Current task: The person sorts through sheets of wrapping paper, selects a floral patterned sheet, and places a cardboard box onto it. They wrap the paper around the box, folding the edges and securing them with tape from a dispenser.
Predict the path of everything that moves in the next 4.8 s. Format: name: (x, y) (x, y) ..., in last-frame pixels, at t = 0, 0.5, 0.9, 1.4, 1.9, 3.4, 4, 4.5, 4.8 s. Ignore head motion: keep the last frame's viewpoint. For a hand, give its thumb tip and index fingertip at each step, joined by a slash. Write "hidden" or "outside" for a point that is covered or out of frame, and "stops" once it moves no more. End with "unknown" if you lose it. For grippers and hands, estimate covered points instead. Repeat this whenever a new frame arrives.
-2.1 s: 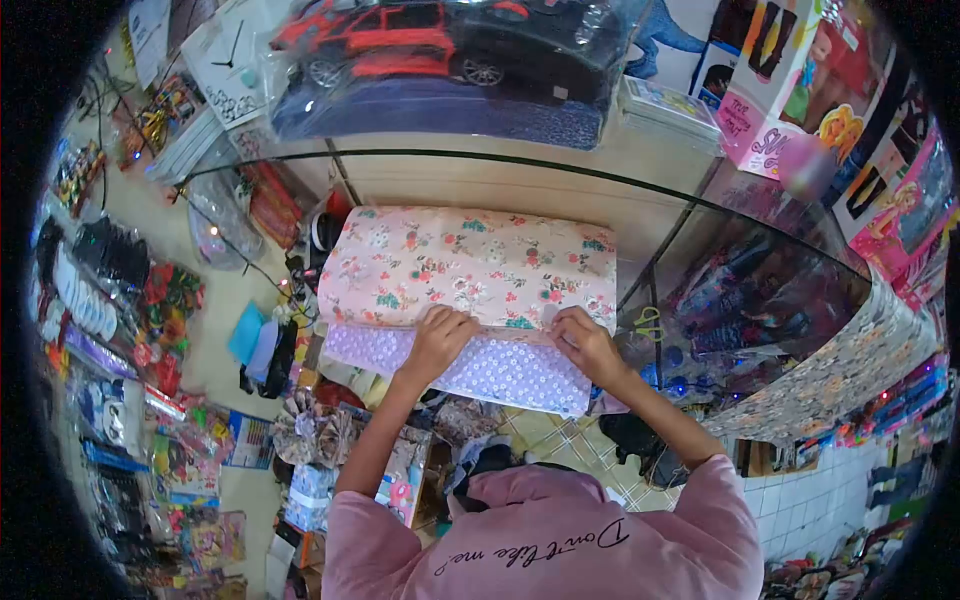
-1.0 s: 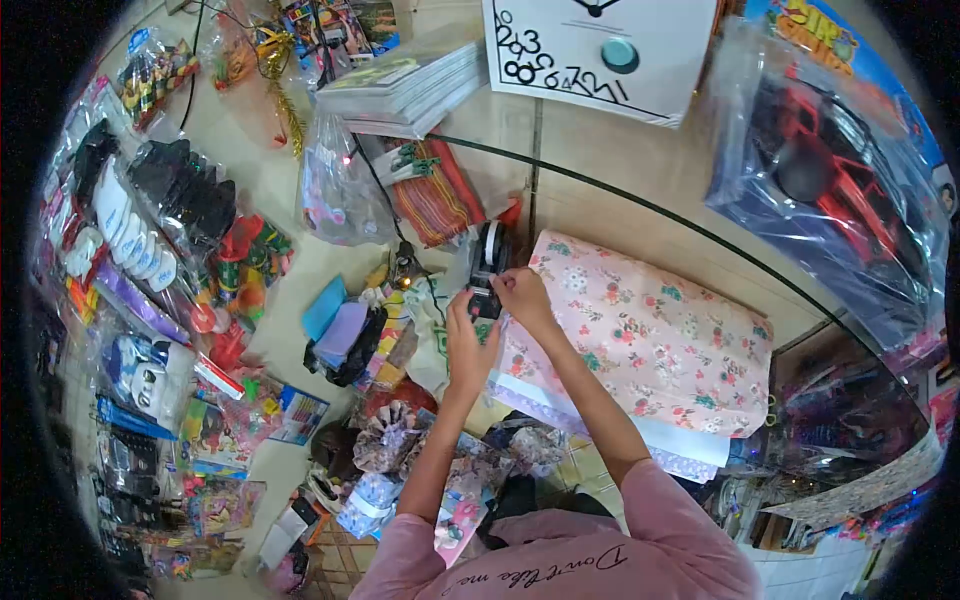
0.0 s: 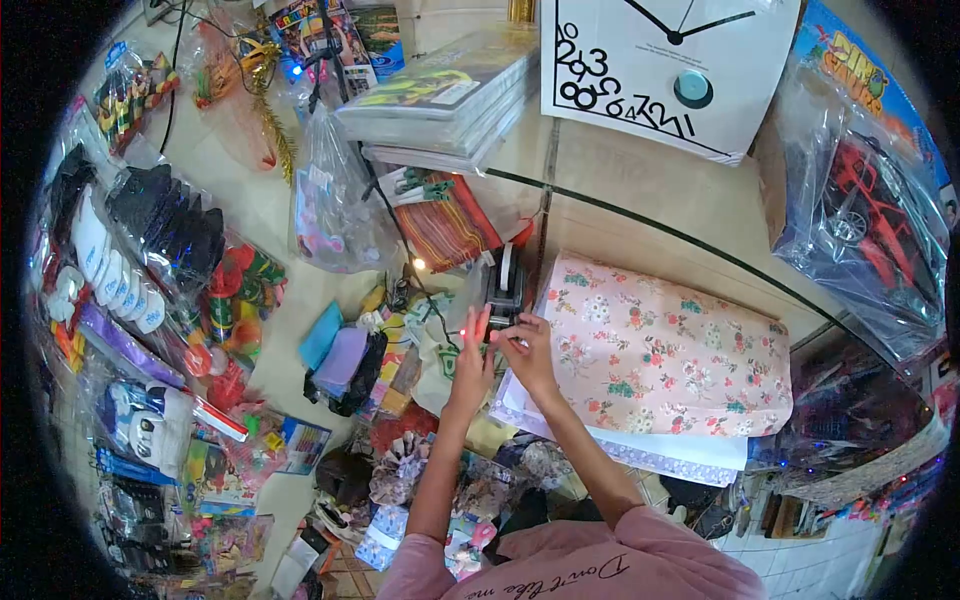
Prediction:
piece of clear tape: (494, 330) (497, 334) (508, 349) (584, 407) (731, 459) (737, 471) hidden hidden hidden
left hand: (493, 344)/(468, 305) (490, 346)/(468, 305) (489, 345)/(482, 311) (577, 404)/(576, 404) (725, 463)/(726, 442) (728, 477)/(726, 471) (735, 426)/(752, 387) (713, 424)/(739, 398) (710, 426)/(740, 404)
right hand: (493, 336)/(497, 334) (497, 340)/(504, 337) (504, 356)/(509, 353) (593, 428)/(593, 423) (730, 481)/(731, 472) (747, 477)/(745, 470) (721, 473)/(737, 443) (710, 484)/(730, 445) (714, 486)/(732, 443)

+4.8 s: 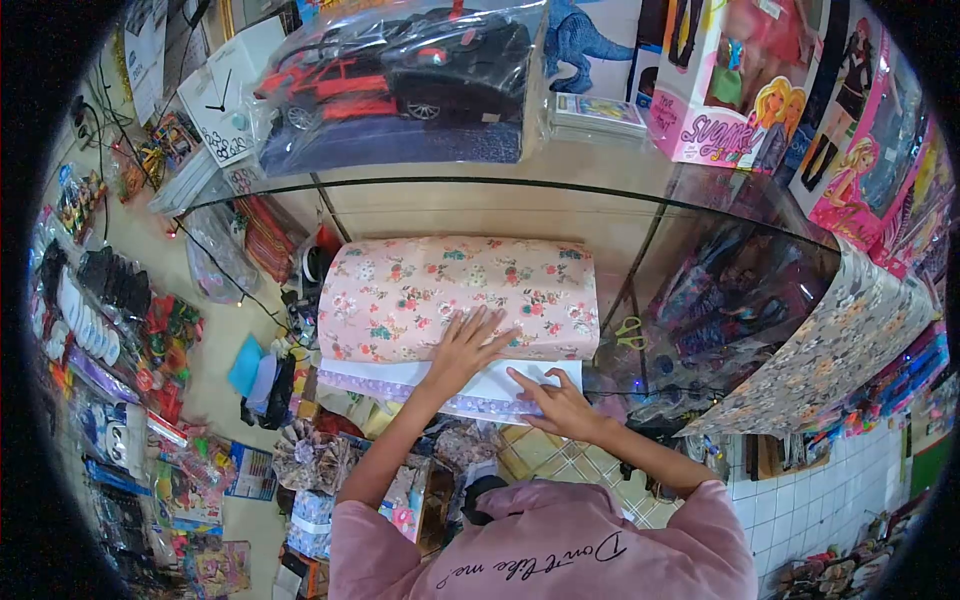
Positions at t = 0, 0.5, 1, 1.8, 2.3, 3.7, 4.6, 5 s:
left hand: (500, 359)/(517, 328) (480, 355)/(510, 334) (484, 354)/(493, 334) (489, 355)/(497, 330) (492, 371)/(495, 340) (479, 358)/(483, 350) (487, 351)/(490, 343) (487, 347)/(490, 344)
right hand: (525, 424)/(513, 370) (527, 415)/(518, 365) (527, 417)/(507, 371) (524, 404)/(509, 366) (528, 372)/(523, 345) (528, 357)/(528, 320) (525, 355)/(535, 322) (537, 350)/(545, 311)

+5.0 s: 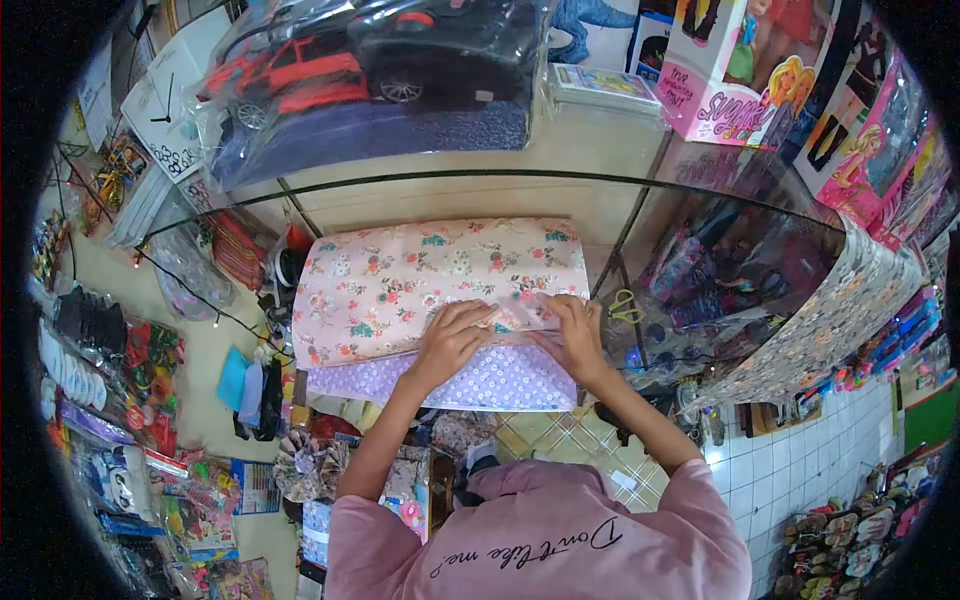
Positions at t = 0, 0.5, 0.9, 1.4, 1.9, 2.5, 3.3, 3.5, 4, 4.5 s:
left hand: (482, 338)/(485, 335) (484, 338)/(484, 335) (482, 336)/(486, 329) (483, 337)/(488, 324) (481, 339)/(489, 322) (491, 346)/(491, 313) (490, 336)/(489, 315) (490, 336)/(490, 314) (490, 336)/(490, 317) (426, 358)/(432, 340)
right hand: (534, 336)/(540, 297) (524, 358)/(528, 346) (520, 346)/(522, 336) (518, 342)/(523, 333) (511, 342)/(527, 335) (509, 340)/(526, 336) (520, 343)/(533, 338) (528, 340)/(543, 333) (532, 341)/(545, 328) (587, 341)/(601, 315)

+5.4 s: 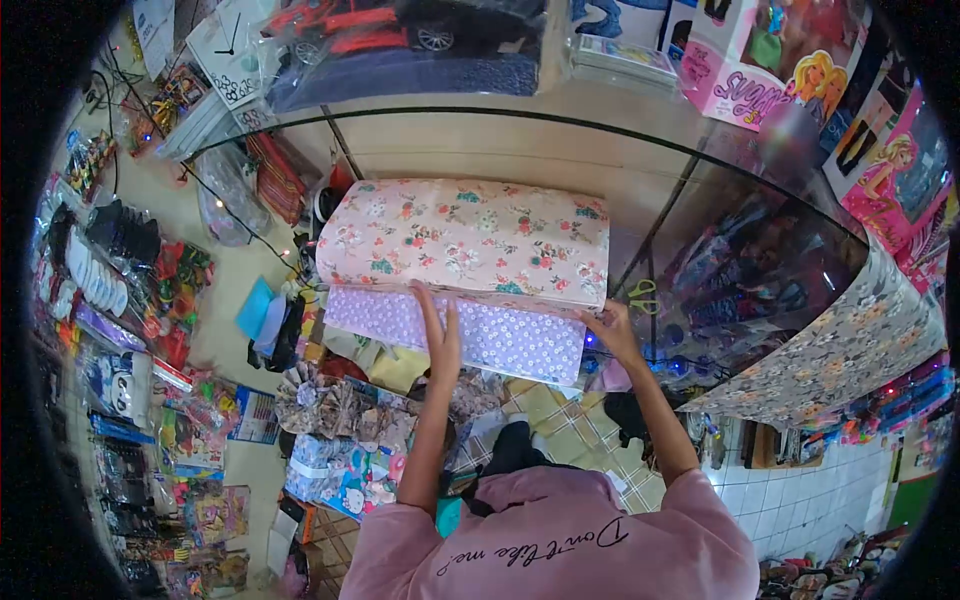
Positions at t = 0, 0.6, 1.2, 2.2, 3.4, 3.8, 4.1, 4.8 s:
pink floral wrapping paper around a box: (465, 243) (449, 236) (436, 238) (436, 234) (438, 235) (445, 237) (437, 237) (440, 231)
left hand: (450, 301)/(418, 279) (432, 314)/(418, 287) (318, 282)/(315, 271) (325, 289)/(325, 280) (328, 279)/(329, 278) (329, 279)/(329, 275) (373, 307)/(352, 287) (408, 286)/(425, 271)
right hand: (576, 317)/(576, 304) (542, 301)/(553, 263) (394, 300)/(391, 284) (406, 296)/(401, 287) (465, 301)/(454, 277) stops

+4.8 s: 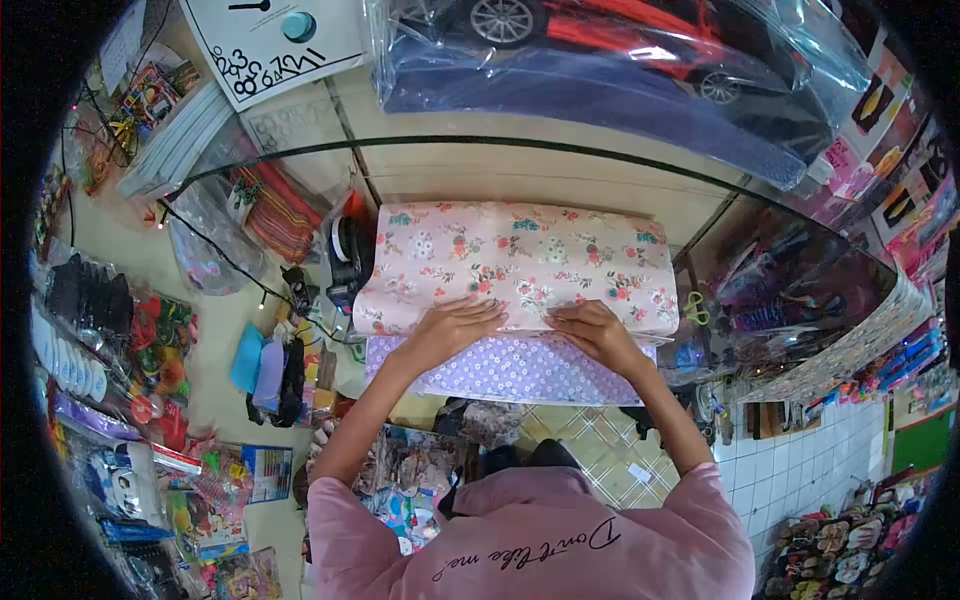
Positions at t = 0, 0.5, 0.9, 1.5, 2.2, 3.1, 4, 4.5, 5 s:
left hand: (483, 335)/(503, 316) (479, 335)/(503, 317) (477, 337)/(504, 316) (538, 337)/(546, 319) (535, 332)/(544, 319) (534, 337)/(545, 321) (453, 360)/(453, 350) (346, 338)/(334, 317) (346, 327)/(344, 307)
right hand: (562, 340)/(552, 320) (532, 339)/(532, 315) (573, 339)/(568, 316) (575, 339)/(570, 318) (590, 340)/(586, 322) (560, 334)/(581, 310) (464, 366)/(456, 342) (336, 280)/(348, 279) (341, 278)/(352, 275)

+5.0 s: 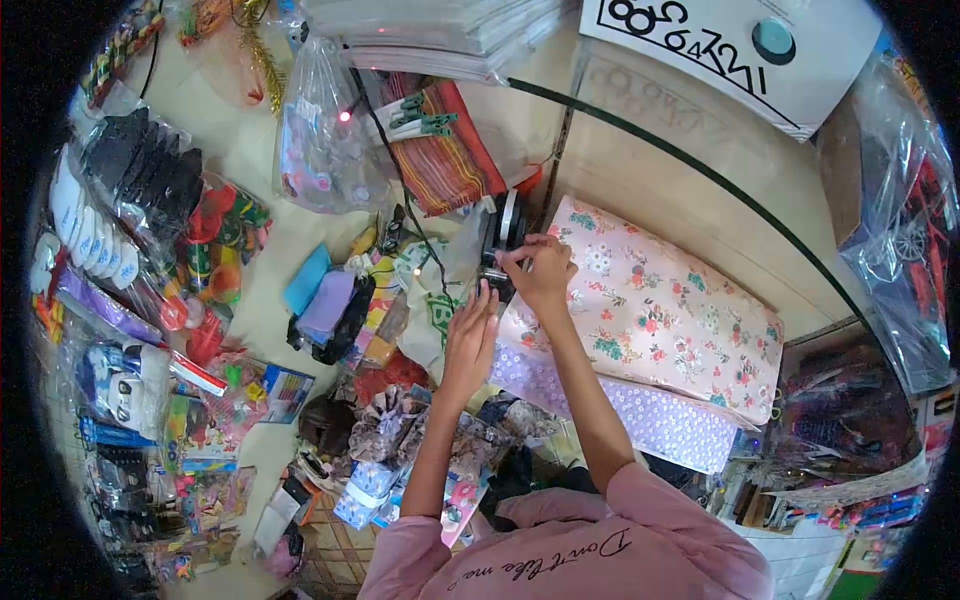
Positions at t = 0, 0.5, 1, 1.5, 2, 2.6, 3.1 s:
piece of clear tape: hidden (489, 287) (489, 302) (496, 307) (561, 391) (653, 421) (686, 440)
left hand: (493, 319)/(492, 293) (484, 321)/(491, 306) (481, 312)/(482, 309) (481, 319)/(482, 313) (555, 382)/(550, 381) (648, 414)/(650, 420) (680, 438)/(682, 431)
right hand: (497, 259)/(509, 259) (487, 293)/(496, 294) (495, 298)/(504, 299) (506, 298)/(517, 296) (568, 413)/(574, 400) (666, 458)/(661, 444) (690, 454)/(689, 438)

